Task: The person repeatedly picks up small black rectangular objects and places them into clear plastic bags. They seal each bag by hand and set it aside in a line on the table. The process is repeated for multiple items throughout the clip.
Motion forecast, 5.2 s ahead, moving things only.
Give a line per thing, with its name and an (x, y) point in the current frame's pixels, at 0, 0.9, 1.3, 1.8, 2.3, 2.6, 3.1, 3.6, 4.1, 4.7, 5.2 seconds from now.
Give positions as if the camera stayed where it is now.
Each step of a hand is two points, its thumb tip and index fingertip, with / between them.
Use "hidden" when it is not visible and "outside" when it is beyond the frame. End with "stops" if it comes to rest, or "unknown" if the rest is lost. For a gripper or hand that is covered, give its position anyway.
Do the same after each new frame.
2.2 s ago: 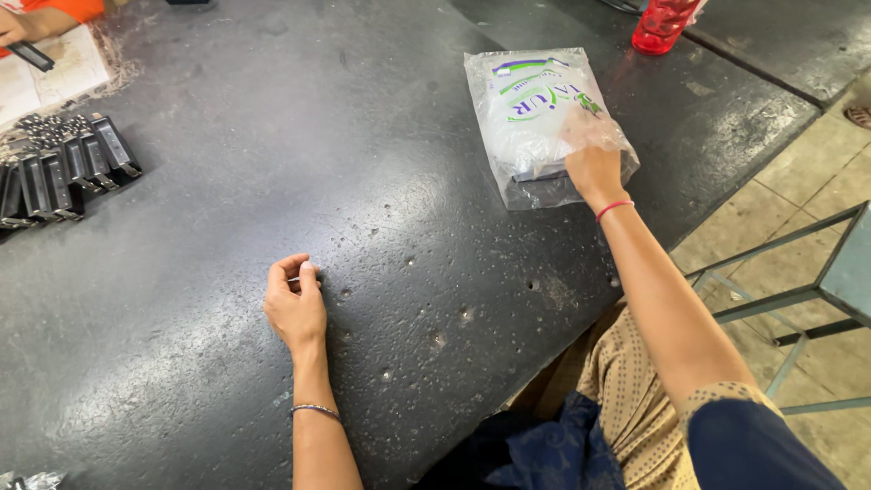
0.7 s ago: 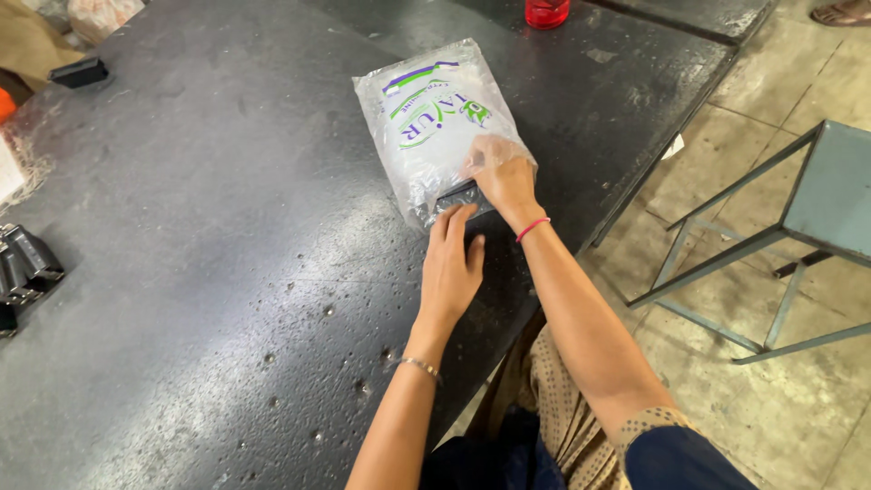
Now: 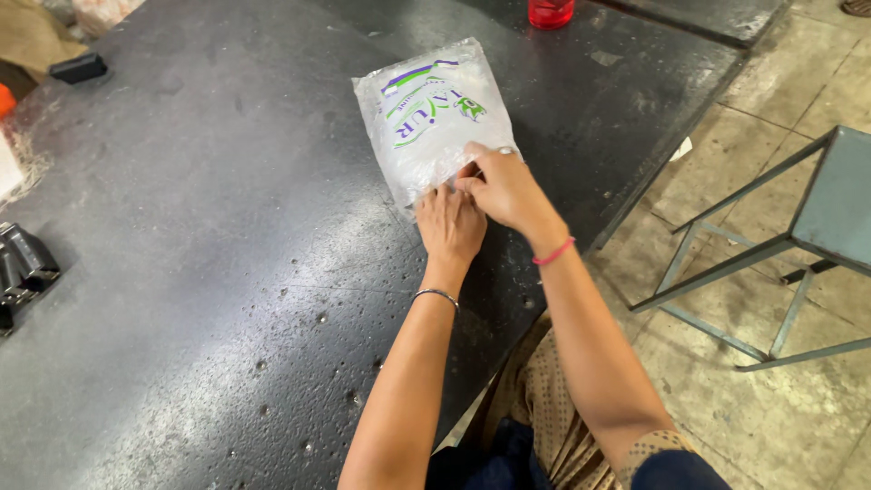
small clear plastic bag: hidden (598, 13) (457, 132) (360, 340) (387, 324) (383, 316) (358, 308) (361, 291) (370, 266) (374, 301) (362, 305)
left hand: (474, 195)/(467, 176) (481, 216)/(453, 188) (373, 272)/(379, 249) (349, 327)/(326, 278) (381, 326)/(342, 274) (352, 307)/(346, 292) (296, 307)/(296, 298) (300, 297)/(298, 287) (312, 275)/(311, 269) (313, 267)/(309, 264) (297, 265)/(313, 275)
right hand: (462, 180)/(469, 172) (626, 77)/(635, 81) (427, 200)/(428, 191) (382, 347)/(368, 351) (414, 324)/(410, 324) (420, 321)/(413, 315) (488, 190)/(490, 163) (468, 133)/(470, 114) (487, 203)/(498, 187) (327, 255)/(328, 249) (312, 251)/(329, 257)

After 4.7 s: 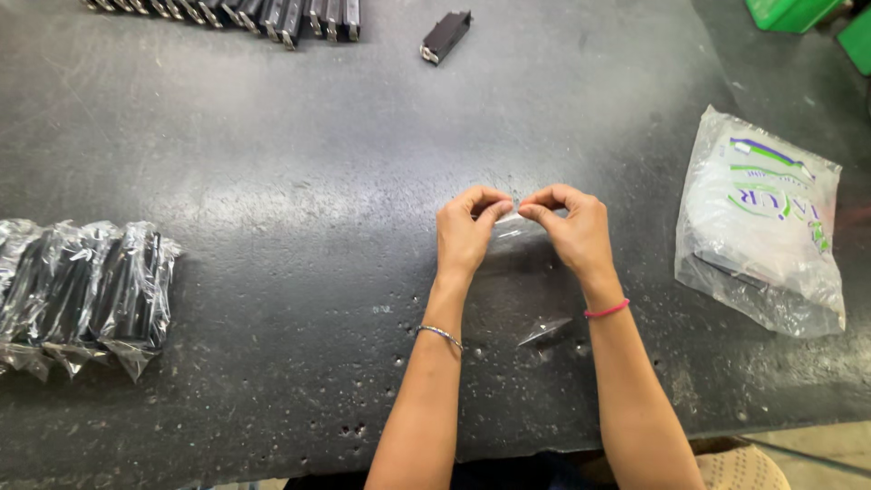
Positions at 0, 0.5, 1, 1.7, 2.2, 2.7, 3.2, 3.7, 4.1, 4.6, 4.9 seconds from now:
small clear plastic bag: (523, 272) (510, 266) (497, 271) (504, 272) (505, 259) (501, 256) (497, 263) (500, 263) (497, 262) (494, 264) (489, 268)
left hand: (504, 205)/(503, 200) (499, 193)/(496, 210) (490, 197)/(487, 208) (493, 207)/(489, 209) (491, 202)/(492, 208) (481, 198)/(490, 202) (479, 195)/(470, 196) (483, 194)/(488, 207) (476, 192)/(488, 204) (472, 185)/(475, 197) (467, 192)/(481, 188)
right hand: (525, 207)/(528, 203) (518, 194)/(519, 209) (505, 206)/(507, 209) (508, 206)/(513, 207) (519, 187)/(520, 218) (520, 190)/(516, 202) (510, 203)/(505, 208) (516, 197)/(507, 203) (513, 209)/(506, 218) (544, 182)/(538, 202) (546, 176)/(536, 200)

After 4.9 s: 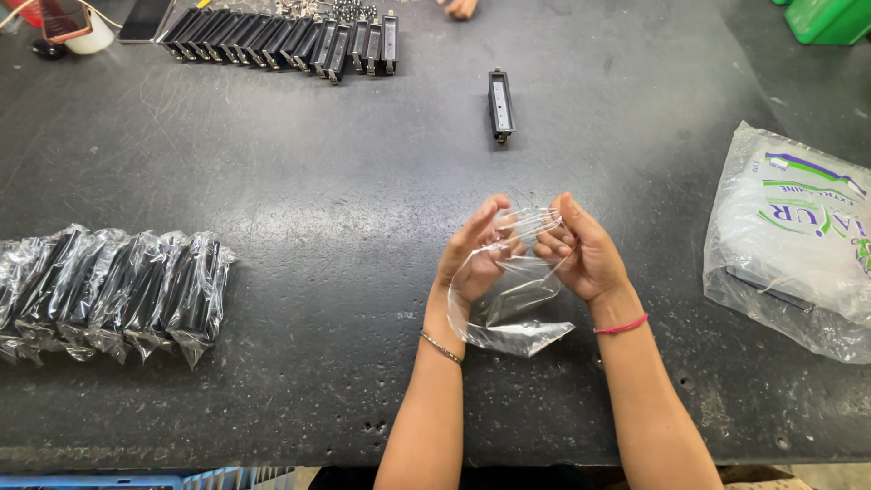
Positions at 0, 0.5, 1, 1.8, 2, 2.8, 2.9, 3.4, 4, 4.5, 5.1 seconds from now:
small clear plastic bag: (514, 283) (506, 274) (540, 194) (604, 226) (573, 218) (450, 251) (451, 250) (467, 204) (431, 188) (448, 196) (459, 189)
left hand: (493, 209)/(507, 205) (475, 209)/(484, 183) (545, 246)/(545, 239) (571, 278)/(563, 271) (509, 223)/(495, 215) (410, 205)/(404, 206) (408, 202)/(402, 202) (509, 231)/(492, 188) (469, 205)/(460, 183) (473, 215)/(472, 193) (494, 202)/(493, 191)
right hand: (573, 194)/(562, 217) (567, 210)/(553, 223) (577, 203)/(565, 182) (557, 210)/(585, 190) (532, 223)/(549, 184) (468, 310)/(477, 221) (467, 310)/(476, 225) (487, 257)/(501, 204) (469, 218)/(465, 192) (506, 254)/(497, 245) (533, 138)/(563, 94)

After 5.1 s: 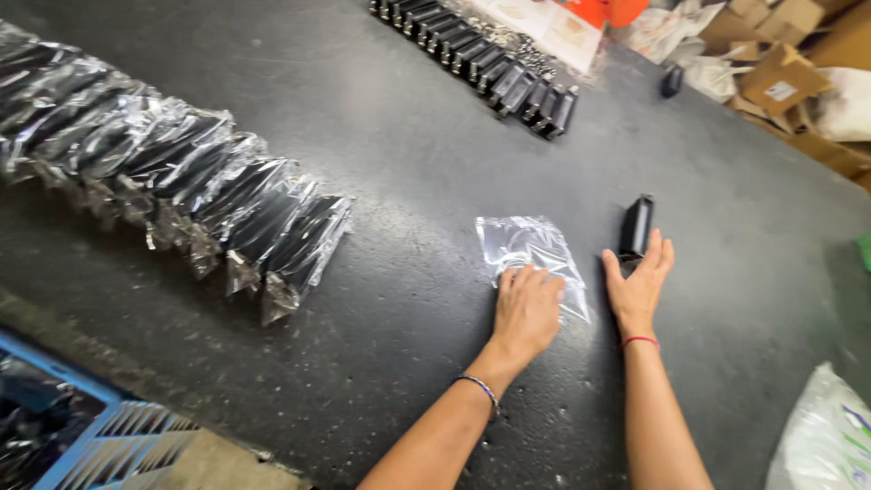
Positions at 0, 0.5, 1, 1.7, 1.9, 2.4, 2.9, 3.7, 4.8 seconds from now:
small clear plastic bag: (531, 261) (531, 264) (517, 263) (524, 273) (529, 276) (546, 284) (525, 279) (529, 304) (525, 309)
black rectangular part with metal ends: (636, 229) (627, 284) (672, 354) (610, 339) (600, 335) (594, 318) (588, 314) (592, 317) (579, 321)
left hand: (558, 293)/(560, 281) (558, 295)/(561, 282) (526, 292)/(539, 276) (555, 324)/(560, 298) (559, 324)/(562, 300) (556, 330)/(566, 308) (506, 329)/(515, 298) (558, 382)/(567, 362) (526, 297)/(533, 273)
right hand: (608, 253)/(656, 233) (615, 301)/(632, 316) (666, 357)/(653, 360) (585, 345)/(573, 348) (577, 344)/(566, 345) (557, 339)/(549, 330) (546, 336)/(543, 332) (541, 354)/(538, 348) (519, 346)/(528, 328)

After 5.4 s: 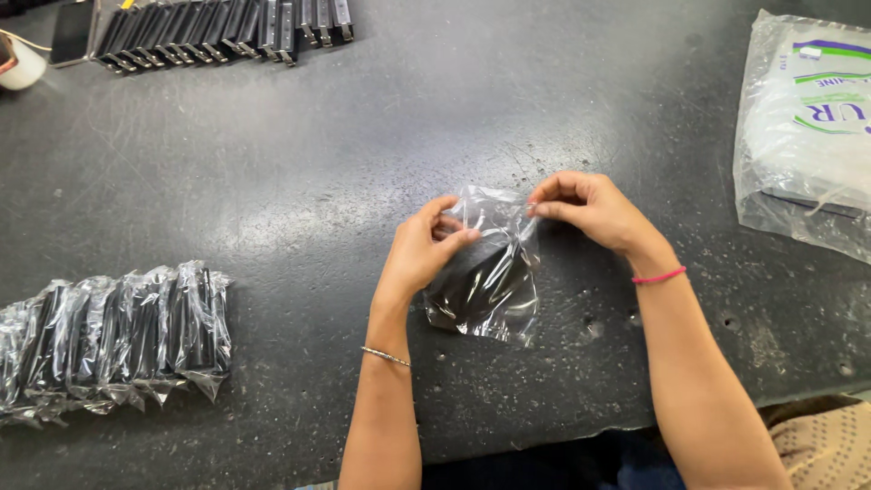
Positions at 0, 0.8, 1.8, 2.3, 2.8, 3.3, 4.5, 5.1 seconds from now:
small clear plastic bag: (486, 268) (483, 261) (489, 264) (499, 262) (495, 223) (499, 204) (494, 230) (477, 238)
black rectangular part with metal ends: (480, 284) (475, 267) (481, 276) (493, 271) (498, 232) (501, 213) (498, 247) (480, 248)
left hand: (477, 237)/(458, 201) (460, 212)/(454, 220) (450, 207)/(445, 208) (488, 226)/(478, 222) (503, 205)/(496, 202) (391, 178)/(399, 172) (424, 199)/(420, 159) (467, 211)/(461, 207)
right hand: (537, 209)/(530, 202) (522, 185)/(516, 190) (495, 211)/(499, 212) (530, 181)/(524, 183) (529, 209)/(513, 183) (529, 199)/(520, 184) (526, 215)/(506, 206) (505, 221)/(489, 213)

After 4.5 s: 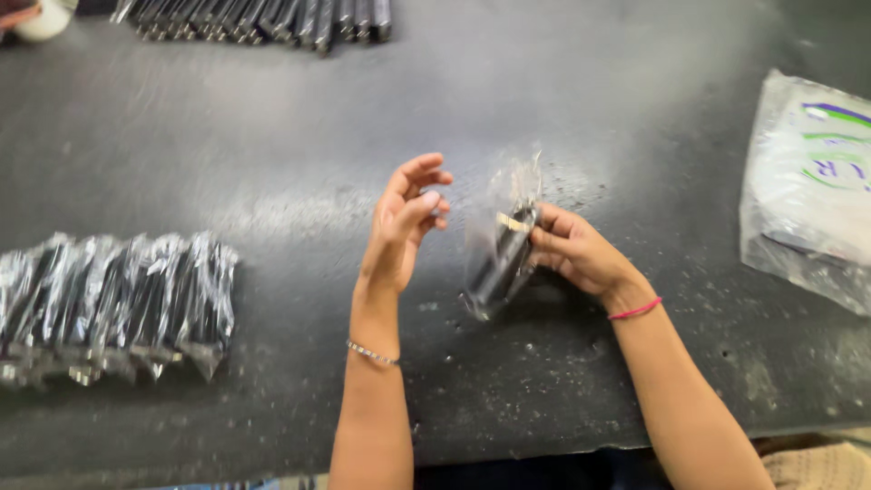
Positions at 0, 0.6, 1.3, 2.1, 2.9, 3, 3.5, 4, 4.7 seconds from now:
small clear plastic bag: (501, 242) (483, 248) (486, 259) (486, 262) (506, 234) (505, 233) (509, 237) (507, 230) (512, 239)
black rectangular part with metal ends: (502, 260) (484, 258) (486, 266) (484, 269) (499, 244) (496, 243) (502, 243) (499, 238) (505, 244)
left hand: (440, 203)/(440, 164) (477, 221)/(470, 216) (487, 226)/(483, 212) (503, 236)/(478, 193) (504, 234)/(493, 216) (506, 233)/(493, 216) (507, 238)/(495, 218) (502, 239)/(501, 211) (502, 233)/(517, 211)
right hand: (534, 232)/(514, 220) (513, 236)/(496, 226) (506, 243)/(490, 231) (507, 251)/(493, 228) (539, 199)/(533, 201) (551, 192)/(536, 197) (529, 226)/(512, 209) (519, 217)/(505, 207) (523, 210)/(514, 215)

